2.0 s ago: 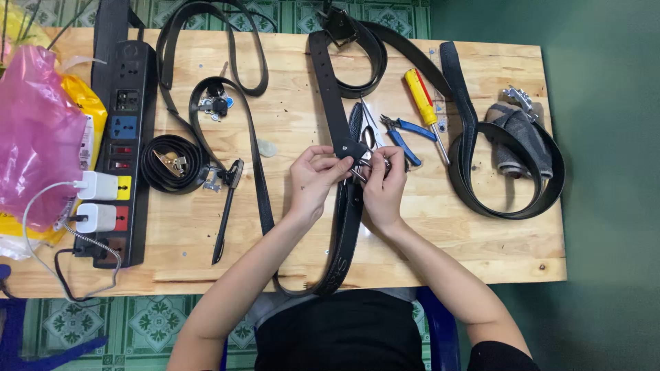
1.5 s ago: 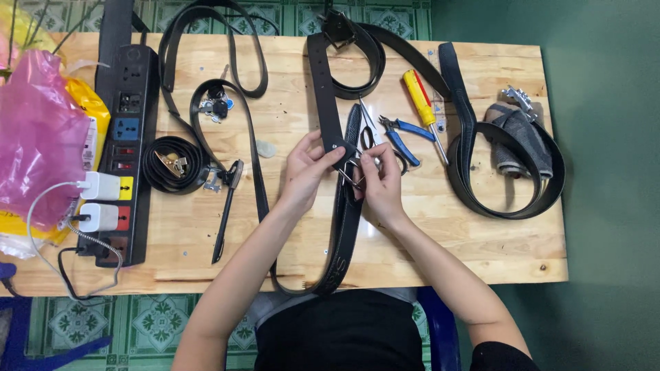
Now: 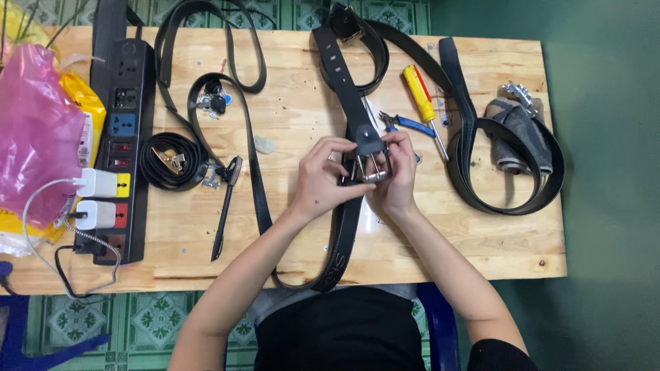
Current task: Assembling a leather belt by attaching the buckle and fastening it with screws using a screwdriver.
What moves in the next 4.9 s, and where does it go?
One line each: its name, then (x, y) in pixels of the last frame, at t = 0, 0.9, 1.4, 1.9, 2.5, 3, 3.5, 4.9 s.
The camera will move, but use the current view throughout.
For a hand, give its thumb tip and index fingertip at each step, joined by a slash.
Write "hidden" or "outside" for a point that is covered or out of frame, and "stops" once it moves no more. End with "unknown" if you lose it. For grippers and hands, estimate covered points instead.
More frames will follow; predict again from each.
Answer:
plain black belt with silver buckle: (353, 107) (342, 102) (339, 100) (340, 100) (339, 105) (340, 107) (344, 120) (280, 156)
left hand: (373, 185)/(356, 146) (355, 176)/(339, 128) (352, 178)/(340, 132) (352, 175)/(341, 134) (342, 153)/(334, 129) (341, 168)/(335, 149) (349, 186)/(342, 174) (262, 253)/(252, 243)
right hand: (395, 146)/(387, 141) (359, 170)/(371, 130) (358, 168)/(369, 128) (358, 169)/(371, 131) (370, 154)/(368, 129) (366, 163)/(366, 150) (383, 173)/(376, 163) (302, 154)/(294, 126)

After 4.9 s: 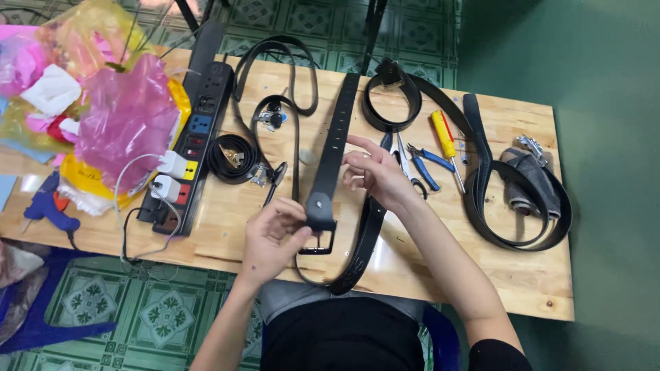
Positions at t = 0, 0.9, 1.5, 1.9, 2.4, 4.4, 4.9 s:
black belt with red lettering: (363, 249) (363, 249) (373, 231) (352, 241) (342, 263) (316, 154) (304, 149)
left hand: (312, 228)/(306, 218) (335, 232)/(337, 219) (366, 246)/(357, 248) (348, 278)/(342, 267) (324, 301)/(324, 289) (158, 356)/(164, 354) (228, 312)/(225, 311)
right hand: (350, 160)/(345, 139) (377, 230)/(380, 212) (370, 237)/(383, 195) (368, 220)/(378, 186) (350, 256)/(336, 249) outside unknown

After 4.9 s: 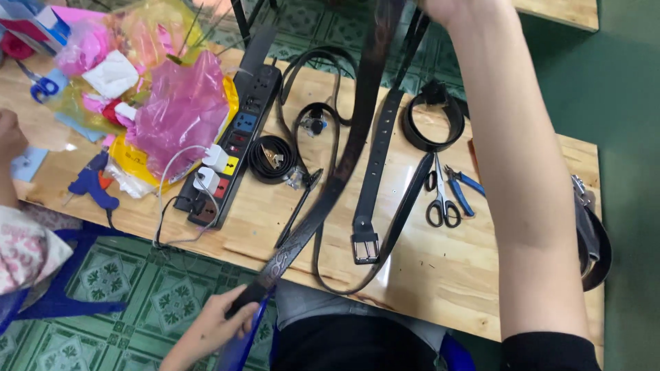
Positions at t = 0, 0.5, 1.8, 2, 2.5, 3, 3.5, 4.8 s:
plain black belt with silver buckle: (373, 175) (373, 175) (373, 175) (373, 175) (373, 175) (373, 175) (391, 172) (411, 151)
black belt with red lettering: (349, 160) (319, 154) (287, 154) (285, 164) stops
left hand: (257, 311)/(254, 309) (249, 308)/(253, 300) (289, 276)/(280, 266) (343, 245)/(352, 237) (371, 99)/(363, 76) (373, 137)/(365, 132) (399, 214)/(373, 178) (415, 185)/(431, 167)

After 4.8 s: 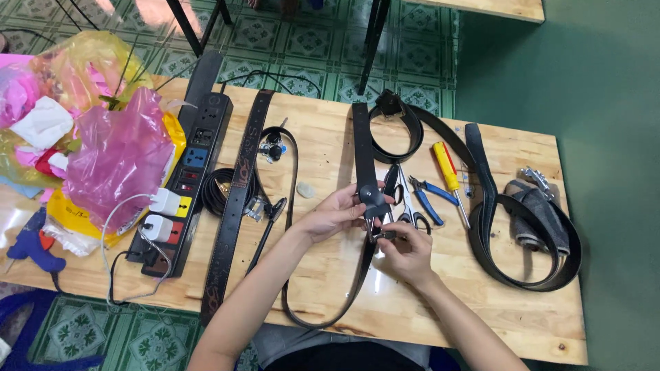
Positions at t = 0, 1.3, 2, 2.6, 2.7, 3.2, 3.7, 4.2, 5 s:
plain black belt with silver buckle: (365, 168) (371, 173) (360, 165) (364, 163) (365, 163) (369, 164) (378, 170) (380, 177) (378, 183)
yellow and red screwdriver: (449, 174) (449, 174) (449, 174) (449, 177) (448, 176) (455, 175) (473, 206) (466, 235) (479, 208)
left hand: (366, 208)/(383, 185) (372, 211)/(376, 199) (358, 186)/(358, 189) (371, 199)/(366, 192) (373, 199)/(367, 192) (374, 202)/(371, 195) (382, 219)/(380, 207) (387, 230)/(382, 218) (387, 239)/(382, 198)
right hand: (372, 240)/(378, 232) (377, 235)/(376, 234) (403, 220)/(400, 218) (457, 212)/(461, 195) (458, 211)/(465, 194) (462, 210)/(463, 200) (429, 213)/(431, 207) (422, 220)/(442, 219) (466, 210)/(458, 193)

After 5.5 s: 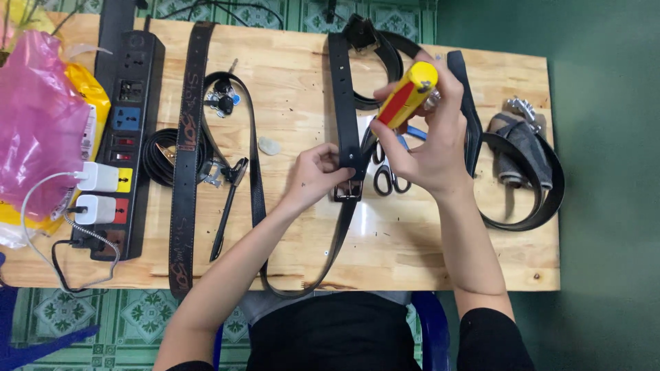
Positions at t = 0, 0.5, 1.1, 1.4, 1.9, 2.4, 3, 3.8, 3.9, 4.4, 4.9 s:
yellow and red screwdriver: (399, 105) (380, 131) (378, 134) (361, 143) (366, 143) (370, 149) (381, 155) (391, 154) (389, 154) (369, 139) (295, 173)
left hand: (354, 171)/(347, 158) (346, 159)/(341, 155) (345, 156)/(339, 152) (350, 153)/(345, 149) (350, 157)/(347, 149) (347, 159)/(343, 154) (342, 157)/(338, 158) (343, 155)/(339, 157) (343, 155)/(338, 156) (345, 159)/(341, 154) (346, 162)/(342, 149)
right hand: (374, 119)/(422, 63) (361, 136)/(405, 102) (353, 135)/(396, 110) (341, 148)/(366, 128) (348, 146)/(360, 119) (366, 146)/(376, 135) (385, 158)/(373, 129) (401, 167)/(406, 84) (391, 164)/(408, 81) (383, 164)/(385, 95) (335, 145)/(335, 147)

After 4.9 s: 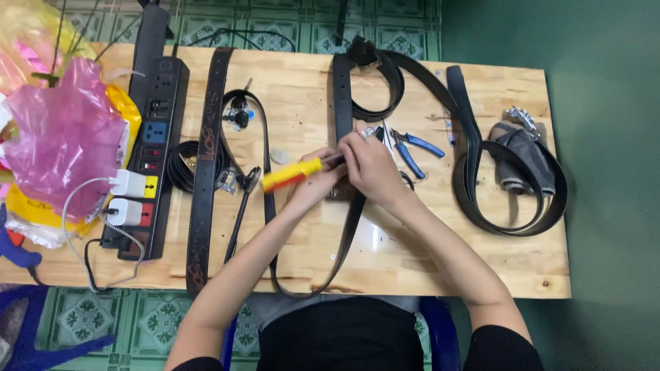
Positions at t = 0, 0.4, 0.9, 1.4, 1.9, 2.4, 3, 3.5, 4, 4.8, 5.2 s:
yellow and red screwdriver: (301, 171) (302, 163) (370, 208) (416, 170) (414, 160) (406, 144) (402, 140) (394, 136) (395, 147) (408, 136) (430, 141)
right hand: (338, 147)/(338, 149) (344, 161)/(351, 161) (361, 162)/(351, 158) (361, 155)/(359, 155) (359, 153)/(356, 152) (353, 153)/(361, 133) (359, 152)/(360, 133) (356, 150)/(354, 139) (357, 152)/(362, 138) (359, 146)/(365, 120) (389, 139)/(387, 124)

